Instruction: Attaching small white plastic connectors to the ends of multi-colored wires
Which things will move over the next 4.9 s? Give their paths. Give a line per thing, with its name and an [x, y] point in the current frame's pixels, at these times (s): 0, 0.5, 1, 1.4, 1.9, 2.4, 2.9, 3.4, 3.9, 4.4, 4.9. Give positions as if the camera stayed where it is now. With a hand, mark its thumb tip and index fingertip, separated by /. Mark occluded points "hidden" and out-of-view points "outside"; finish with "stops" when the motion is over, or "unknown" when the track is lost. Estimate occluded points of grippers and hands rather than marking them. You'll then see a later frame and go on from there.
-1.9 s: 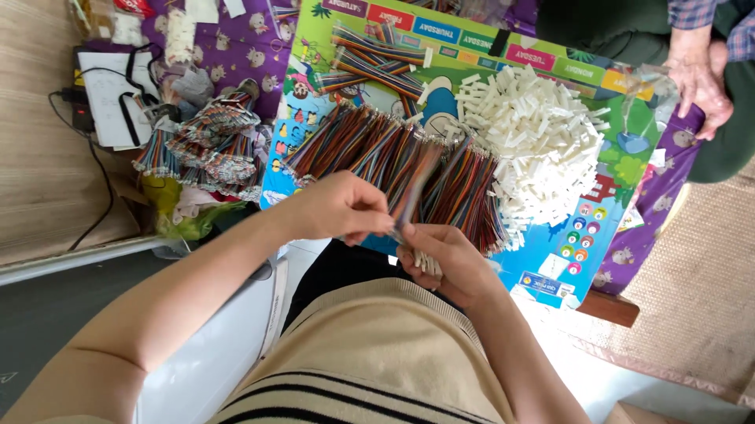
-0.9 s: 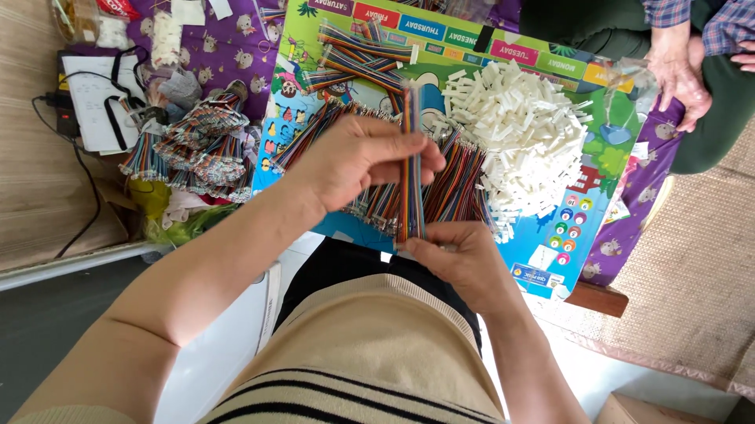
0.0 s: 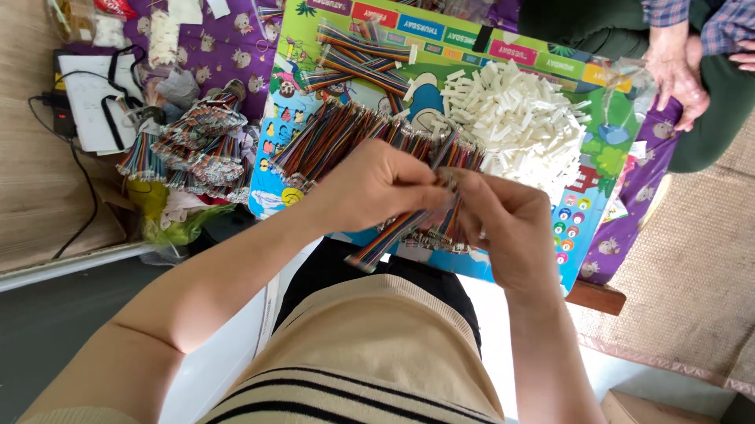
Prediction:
multi-colored ribbon wire: [398, 227] [401, 234] [403, 239] [399, 236] [396, 231] [392, 233] [391, 215] [386, 225] [387, 220] [387, 214] [371, 217]
handful of white plastic connectors: hidden hidden [474, 234] [474, 235] [467, 239] [468, 238] [468, 238] [469, 229] [462, 246] [482, 230] [489, 241]
left hand: [446, 190]/[436, 204] [451, 209]/[411, 231] [454, 224]/[433, 236] [448, 217]/[437, 230] [446, 214]/[439, 224] [438, 217]/[435, 224] [440, 200]/[437, 209] [435, 214]/[437, 223] [434, 216]/[437, 223] [440, 220]/[441, 226] [434, 233]/[435, 234]
right hand: [465, 171]/[446, 175] [459, 189]/[444, 188] [453, 183]/[444, 197] [455, 179]/[452, 209] [455, 180]/[446, 207] [448, 183]/[441, 203] [471, 178]/[442, 183] [465, 204]/[454, 188] [445, 206]/[439, 199] [445, 229]/[441, 204] [460, 228]/[452, 204]

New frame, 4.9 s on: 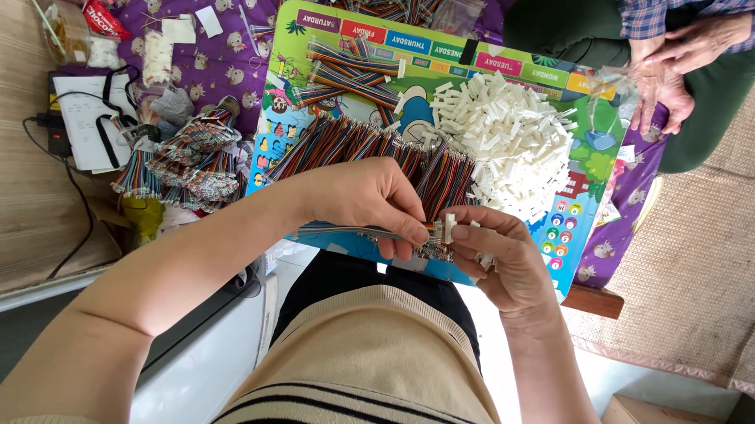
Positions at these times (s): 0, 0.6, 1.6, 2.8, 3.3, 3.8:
multi-colored ribbon wire: [363, 230] [362, 226] [357, 228] [368, 226] [371, 227] [385, 212]
small white plastic connector: [448, 228] [446, 234] [436, 234] [432, 224] [431, 221] [429, 217]
handful of white plastic connectors: [481, 250] [484, 255] [477, 242] [470, 233] [469, 229] [465, 227]
left hand: [426, 244]/[427, 245] [428, 242]/[427, 244] [421, 245]/[420, 250] [418, 226]/[409, 243] [423, 222]/[408, 246] [417, 219]/[399, 234]
right hand: [453, 237]/[444, 214] [452, 244]/[444, 221] [440, 243]/[437, 224] [431, 233]/[433, 223] [431, 230]/[432, 221] [428, 223]/[429, 214]

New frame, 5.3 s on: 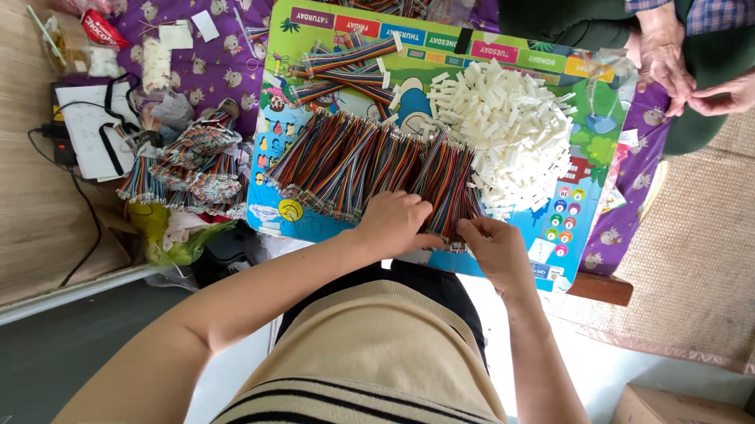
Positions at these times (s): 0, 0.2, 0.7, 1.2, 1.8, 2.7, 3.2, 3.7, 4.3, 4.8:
multi-colored ribbon wire: hidden hidden hidden hidden [507, 176] [445, 183] [421, 235] [413, 233] [411, 233] [402, 232]
left hand: [442, 244]/[415, 224] [440, 224]/[414, 227] [452, 242]/[422, 231] [457, 239]/[433, 238] [497, 205]/[491, 218] [489, 133]/[492, 147] [464, 216]/[468, 221] [463, 217]/[469, 221] [468, 219]/[468, 224] [463, 221]/[461, 227]
right hand: [465, 226]/[459, 235] [463, 229]/[459, 237] [464, 229]/[459, 243] [461, 230]/[457, 242] [509, 222]/[475, 240] [472, 229]/[447, 235] [488, 189]/[474, 202] [476, 185]/[466, 198] [477, 185]/[473, 206] [473, 187]/[466, 205]

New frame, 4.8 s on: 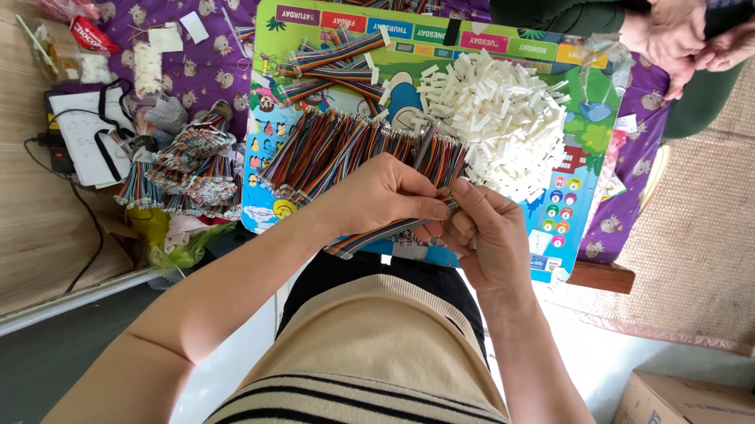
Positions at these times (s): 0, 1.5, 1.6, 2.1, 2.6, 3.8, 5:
multi-colored ribbon wire: [387, 230] [389, 236] [390, 235] [393, 226] [395, 241] [381, 227] [359, 227]
small white plastic connector: hidden hidden hidden hidden hidden [444, 220] [440, 240]
handful of white plastic connectors: hidden hidden hidden [457, 244] [458, 226] [461, 218] [469, 233]
left hand: [446, 216]/[445, 222] [446, 222]/[446, 231] [442, 217]/[444, 228] [437, 212]/[439, 227] [443, 220]/[444, 229] [433, 230]/[433, 238] [420, 252]/[410, 259]
right hand: [457, 181]/[450, 200] [452, 194]/[436, 193] [475, 190]/[443, 192] [463, 199]/[444, 217] [450, 201]/[444, 180] [440, 227]/[433, 212] [445, 249]/[438, 229]

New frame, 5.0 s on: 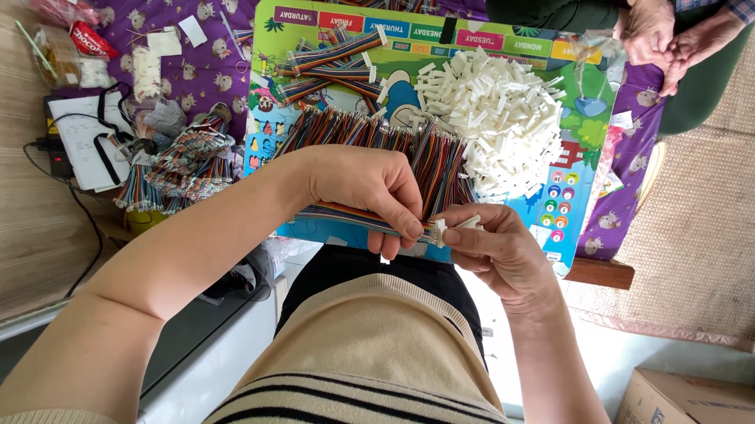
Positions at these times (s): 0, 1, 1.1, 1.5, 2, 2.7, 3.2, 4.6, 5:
multi-colored ribbon wire: [360, 218] [353, 216] [352, 217] [352, 222] [360, 216] [381, 197] [374, 202] [318, 66] [318, 66]
small white plastic connector: [440, 232] [431, 230] [430, 229] [426, 220] [419, 221] [433, 202] [421, 207] [365, 57] [365, 57]
handful of white plastic connectors: [468, 224] [462, 225] [460, 221] [458, 222] [453, 224] [465, 200] [453, 204] hidden hidden
left hand: [420, 241]/[411, 249] [413, 238]/[410, 244] [412, 237]/[408, 243] [413, 229]/[407, 236] [408, 220]/[402, 238] [416, 199]/[398, 216] [410, 208]/[400, 226] [436, 249]/[449, 213] [451, 235]/[452, 208]
right hand: [445, 240]/[437, 220] [437, 237]/[430, 218] [437, 236]/[428, 220] [426, 226]/[427, 214] [422, 217]/[417, 208] [432, 202]/[434, 192] [420, 206]/[423, 201] [476, 215]/[470, 217] [469, 228]/[466, 238]

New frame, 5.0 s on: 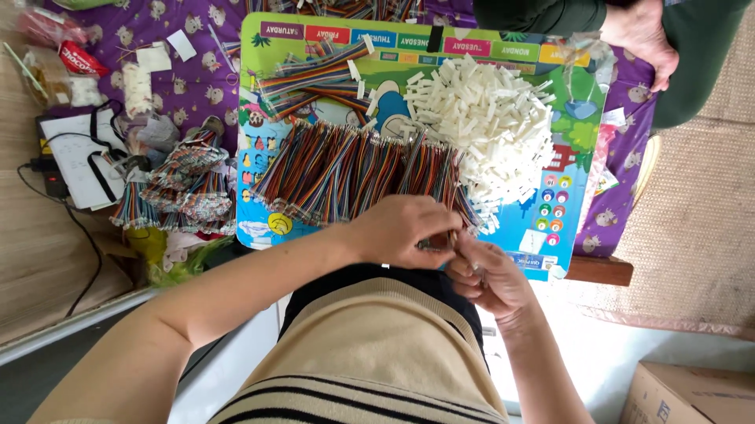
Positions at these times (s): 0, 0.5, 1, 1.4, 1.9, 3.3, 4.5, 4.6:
multi-colored ribbon wire: [465, 210] [492, 180] [463, 199] [429, 239] [410, 284] [393, 273] [382, 282] [379, 282]
left hand: [444, 251]/[445, 223] [457, 233]/[469, 232] [477, 242]/[473, 249] [458, 200]/[466, 206] [454, 274]/[452, 279] [450, 259]/[450, 261] [436, 283]/[433, 285] [435, 286]/[432, 288]
right hand: [463, 241]/[460, 251] [453, 255]/[450, 257] [458, 267]/[460, 275] [475, 265]/[471, 289] [467, 224]/[459, 254] [459, 214]/[445, 233] [451, 267]/[441, 245] [457, 266]/[448, 248]

